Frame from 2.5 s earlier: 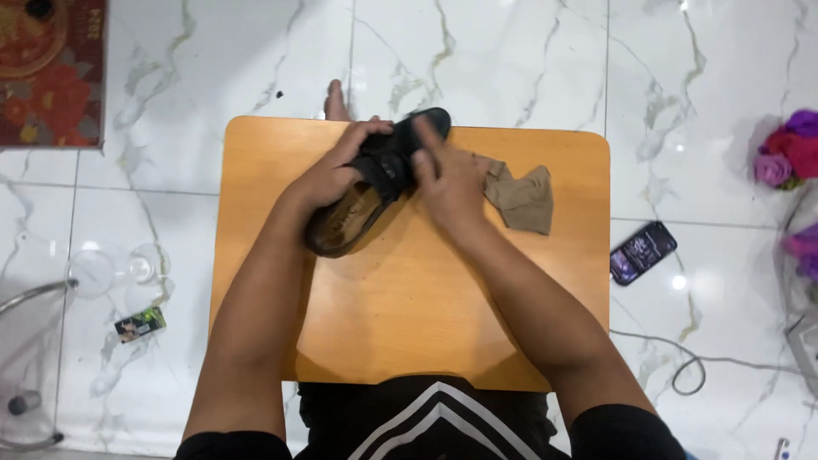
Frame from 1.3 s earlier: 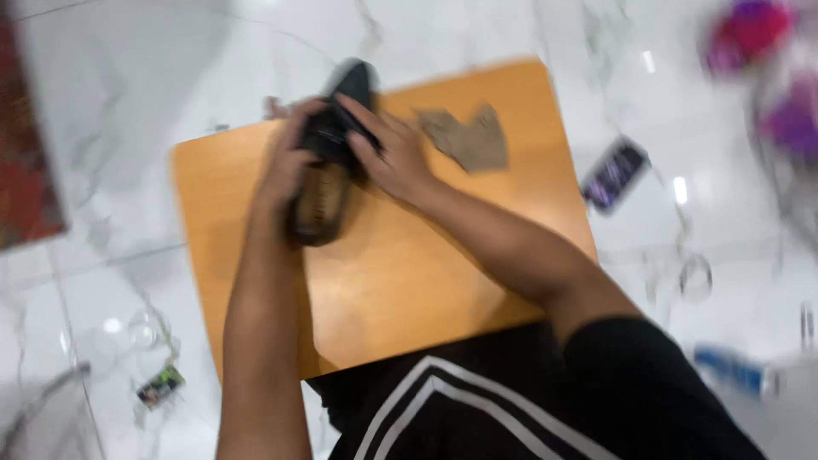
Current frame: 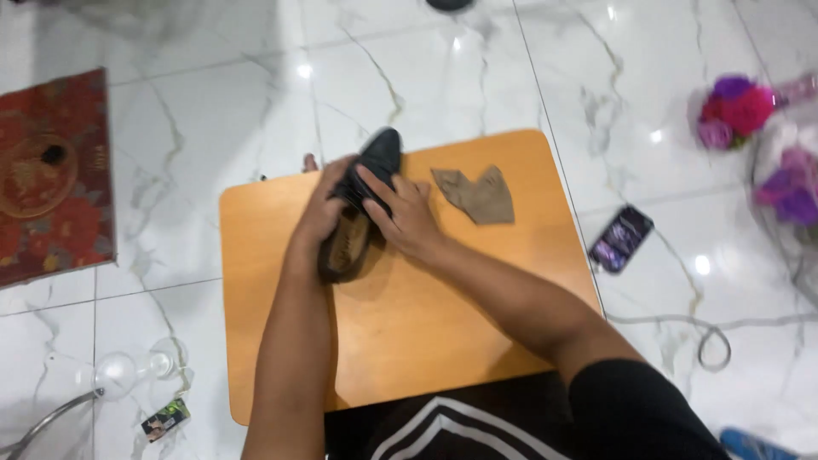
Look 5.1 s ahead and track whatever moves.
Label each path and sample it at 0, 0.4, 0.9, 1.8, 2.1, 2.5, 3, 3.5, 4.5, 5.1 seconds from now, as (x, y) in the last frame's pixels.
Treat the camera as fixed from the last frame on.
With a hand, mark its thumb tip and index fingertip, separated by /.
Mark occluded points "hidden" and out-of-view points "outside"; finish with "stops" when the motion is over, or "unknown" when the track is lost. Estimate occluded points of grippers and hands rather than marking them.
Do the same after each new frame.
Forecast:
black leather shoe: (359, 206) (348, 205) (357, 193) (359, 196) (360, 196) (355, 196) (357, 198) (354, 197) (341, 214) (355, 206)
black oval shoe polish sponge: (372, 189) (379, 168) (364, 176) (374, 168) (379, 164) (365, 179) (375, 166) (368, 168) (372, 177) (378, 177)
left hand: (354, 200)/(359, 167) (340, 210)/(356, 170) (353, 184)/(360, 164) (351, 197)/(363, 169) (352, 194)/(364, 170) (350, 188)/(362, 166) (350, 196)/(357, 174) (347, 193)/(358, 170) (331, 211)/(349, 176) (339, 202)/(347, 183)
right hand: (372, 197)/(362, 164) (376, 184)/(367, 152) (365, 193)/(360, 160) (374, 182)/(368, 155) (376, 180)/(373, 151) (363, 195)/(359, 165) (367, 185)/(365, 157) (366, 186)/(363, 157) (372, 188)/(359, 156) (373, 193)/(372, 164)

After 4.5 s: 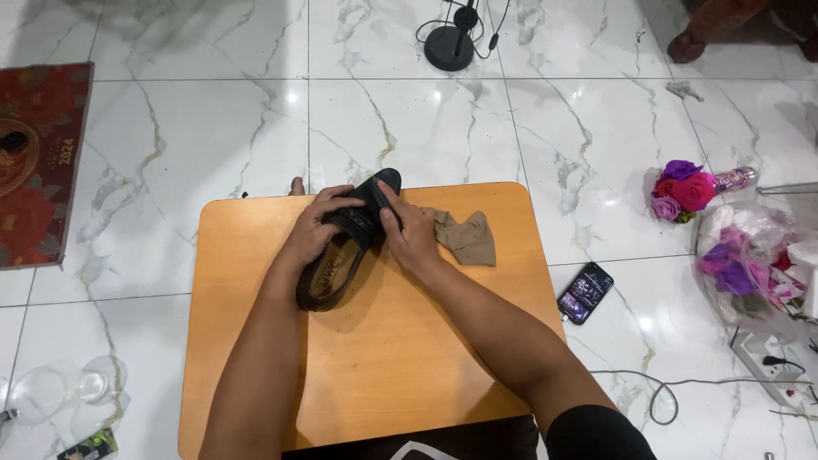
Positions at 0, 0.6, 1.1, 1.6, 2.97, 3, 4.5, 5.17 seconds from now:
black leather shoe: (349, 235) (360, 229) (376, 224) (359, 239) (371, 228) (369, 229) (363, 235) (357, 233)
black oval shoe polish sponge: (386, 203) (390, 204) (376, 214) (402, 203) (395, 206) (398, 203) (385, 228) (372, 228)
left hand: (339, 231)/(361, 199) (346, 224)/(356, 206) (365, 221)/(376, 200) (352, 233)/(362, 210) (358, 223)/(370, 209) (355, 225)/(370, 208) (351, 231)/(368, 204) (350, 224)/(341, 214)
right hand: (385, 214)/(376, 183) (384, 219)/(387, 191) (371, 229)/(372, 203) (389, 217)/(388, 184) (387, 223)/(389, 198) (388, 220)/(392, 194) (383, 239)/(378, 205) (367, 244)/(365, 205)

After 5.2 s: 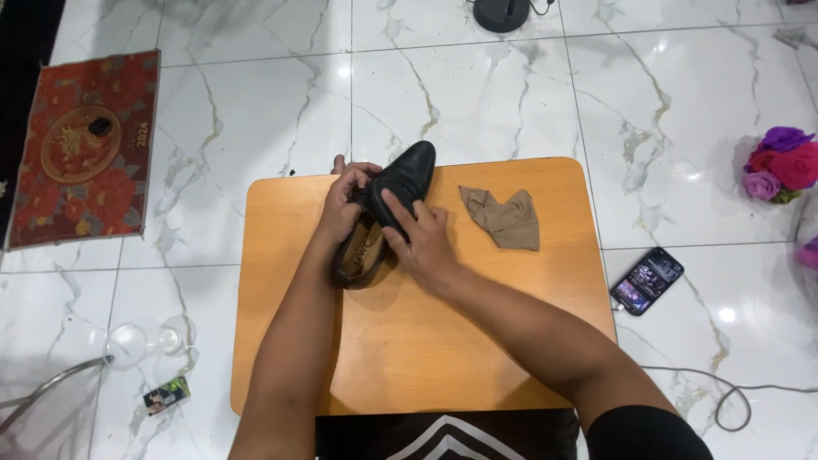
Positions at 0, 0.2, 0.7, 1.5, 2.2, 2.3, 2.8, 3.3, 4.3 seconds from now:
black oval shoe polish sponge: (394, 208) (415, 184) (390, 204) (380, 233) (402, 213) (417, 193) (373, 275) (370, 285) (384, 262)
left hand: (373, 204)/(363, 195) (375, 203)/(362, 202) (365, 199)/(357, 191) (353, 192)/(353, 179) (365, 196)/(366, 181) (365, 195)/(366, 179) (355, 198)/(373, 169) (355, 197)/(377, 168) (363, 199)/(377, 179)
right hand: (388, 224)/(386, 184) (400, 203)/(399, 165) (387, 221)/(382, 183) (383, 257)/(389, 202) (400, 243)/(402, 193) (406, 217)/(421, 164) (385, 286)/(364, 245) (380, 295)/(364, 256) (390, 276)/(376, 232)

